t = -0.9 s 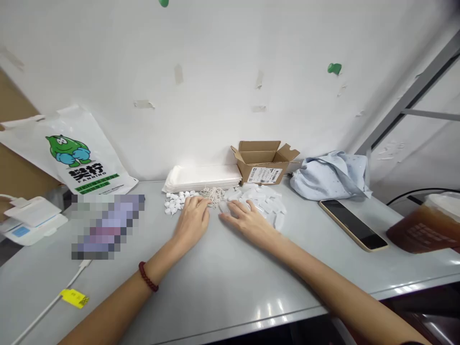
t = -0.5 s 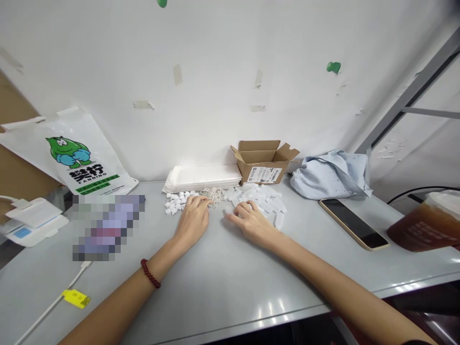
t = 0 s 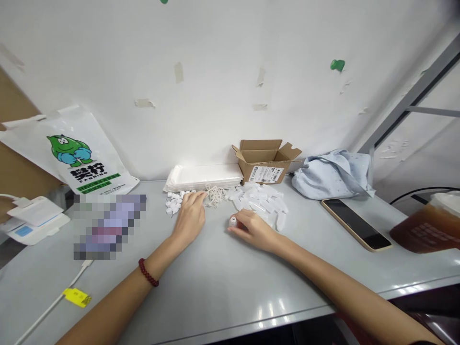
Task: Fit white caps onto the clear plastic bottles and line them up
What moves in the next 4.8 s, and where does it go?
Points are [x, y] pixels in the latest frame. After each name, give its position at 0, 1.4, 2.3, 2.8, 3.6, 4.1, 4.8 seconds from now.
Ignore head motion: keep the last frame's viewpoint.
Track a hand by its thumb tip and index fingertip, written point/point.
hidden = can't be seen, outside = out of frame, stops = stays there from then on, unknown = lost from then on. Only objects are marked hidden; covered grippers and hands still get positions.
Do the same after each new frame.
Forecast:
small clear plastic bottle: [233, 221] [239, 219] [233, 217] [233, 215] [201, 228] [189, 238] [186, 245]
left hand: [201, 204]/[211, 194] [227, 234]/[244, 221] [228, 217]/[230, 214] [228, 218]/[227, 214] [207, 235]/[206, 224] [189, 247]/[193, 232] [211, 212]/[216, 206]
right hand: [229, 229]/[236, 230] [235, 225]/[241, 228] [234, 224]/[229, 215] [234, 225]/[231, 214] [226, 242]/[218, 222] [231, 226]/[228, 218] [238, 216]/[233, 207]

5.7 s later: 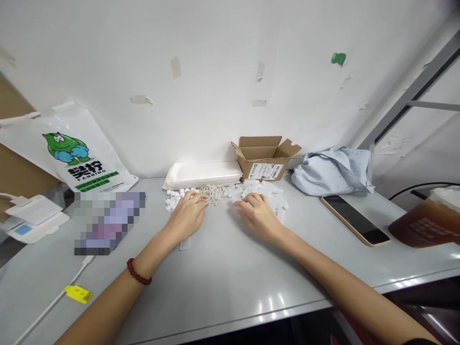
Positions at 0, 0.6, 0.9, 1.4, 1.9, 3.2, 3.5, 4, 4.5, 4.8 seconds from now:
small clear plastic bottle: hidden [238, 213] [236, 219] [233, 220] [231, 220] [232, 216] [232, 216] [233, 215] [232, 220] [233, 223]
left hand: [203, 207]/[211, 207] [202, 200]/[212, 192] [206, 202]/[214, 186] [203, 203]/[211, 191] [204, 208]/[215, 203] [226, 225]/[239, 222] [226, 225]/[238, 222] [226, 224]/[238, 220] [231, 230]/[237, 219] [232, 236]/[238, 223]
right hand: [241, 209]/[235, 205] [235, 216]/[235, 212] [233, 222]/[235, 219] [231, 225]/[230, 220] [231, 224]/[230, 220] [229, 225]/[230, 217] [232, 220]/[232, 217] [232, 221]/[232, 216] [228, 223]/[234, 222] [228, 226]/[233, 226]

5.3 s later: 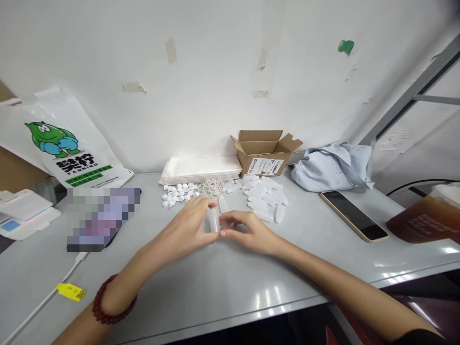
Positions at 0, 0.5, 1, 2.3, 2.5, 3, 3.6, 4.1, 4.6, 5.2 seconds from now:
small clear plastic bottle: [213, 219] [195, 229] [192, 228] [192, 228] [192, 228] [192, 228] [192, 228] [192, 228] hidden hidden
left hand: [217, 231]/[218, 210] [194, 241]/[199, 223] [182, 247]/[188, 224] [192, 242]/[188, 226] [204, 229]/[193, 213] [202, 200]/[208, 197] [192, 193]/[195, 171] [203, 204]/[211, 183] [215, 216]/[229, 195] [219, 219]/[232, 200]
right hand: [220, 234]/[217, 224] [218, 262]/[204, 233] [216, 277]/[200, 240] [209, 279]/[196, 240] [210, 272]/[199, 240] [222, 227]/[224, 209] [236, 212]/[230, 216] [233, 213]/[230, 205] [233, 213]/[228, 197] [233, 214]/[228, 194]

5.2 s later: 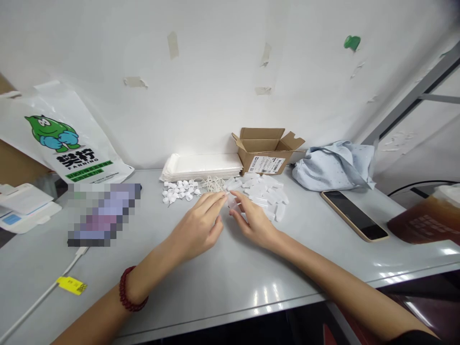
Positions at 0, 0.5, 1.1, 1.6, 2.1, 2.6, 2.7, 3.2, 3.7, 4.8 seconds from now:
small clear plastic bottle: [231, 201] [233, 203] [235, 204] [233, 204] [233, 203] [233, 203] [233, 204] [230, 209] [209, 222] [202, 223]
left hand: [219, 216]/[233, 197] [220, 218]/[234, 205] [221, 222]/[238, 212] [222, 217]/[234, 203] [223, 218]/[236, 203] [225, 218]/[239, 210] [223, 216]/[234, 206] [230, 221]/[235, 206] [209, 227]/[211, 213] [198, 233]/[208, 213]
right hand: [234, 211]/[229, 191] [234, 211]/[227, 193] [233, 212]/[232, 198] [233, 212]/[233, 199] [234, 210]/[234, 198] [233, 210]/[235, 199] [232, 210]/[234, 200] [228, 212]/[231, 203] [218, 240]/[211, 220] [215, 254]/[206, 230]

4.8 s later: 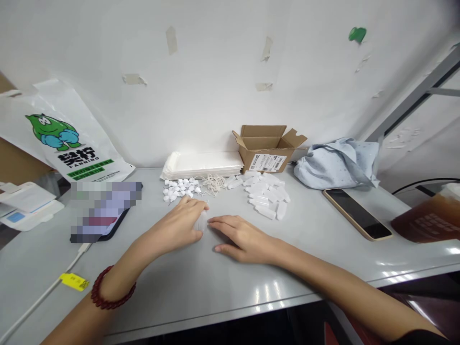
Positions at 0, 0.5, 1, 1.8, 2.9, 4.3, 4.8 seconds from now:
small clear plastic bottle: [265, 212] [264, 210] [263, 209] [254, 215] [242, 204] [233, 203] [231, 204]
small white bottle cap: hidden hidden hidden [194, 196] [198, 193] [213, 200] [217, 202]
left hand: [198, 231]/[208, 212] [205, 202]/[210, 197] [212, 196]/[217, 191] [198, 175]/[209, 177] [199, 176]/[207, 180] [213, 195]/[216, 191] [216, 200]/[219, 199]
right hand: [216, 252]/[206, 228] [238, 215]/[239, 213] [266, 209]/[273, 209] [263, 219]/[264, 218] [246, 210]/[244, 199] [238, 212]/[233, 194] [237, 213]/[227, 198]

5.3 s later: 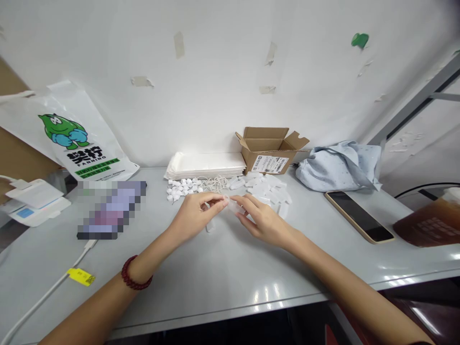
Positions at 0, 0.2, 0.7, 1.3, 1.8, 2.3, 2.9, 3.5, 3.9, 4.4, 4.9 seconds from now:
small clear plastic bottle: [234, 205] [234, 205] [233, 199] [237, 200] [233, 199] [235, 205] [234, 209] [235, 212] [222, 216] [219, 220] [216, 221]
left hand: [228, 201]/[230, 203] [227, 202]/[229, 208] [214, 201]/[224, 199] [207, 194]/[213, 182] [221, 202]/[224, 190] [235, 214]/[239, 194] [233, 217]/[241, 200] [236, 219]/[242, 200] [225, 225]/[228, 208] [222, 227]/[222, 217] [212, 230]/[216, 210]
right hand: [240, 215]/[229, 200] [240, 214]/[230, 200] [242, 209]/[236, 194] [243, 208]/[237, 194] [241, 209]/[236, 195] [237, 208]/[234, 196] [235, 209]/[232, 196] [236, 209]/[228, 201] [230, 222]/[222, 213] [229, 228]/[222, 217] [224, 232]/[218, 220]

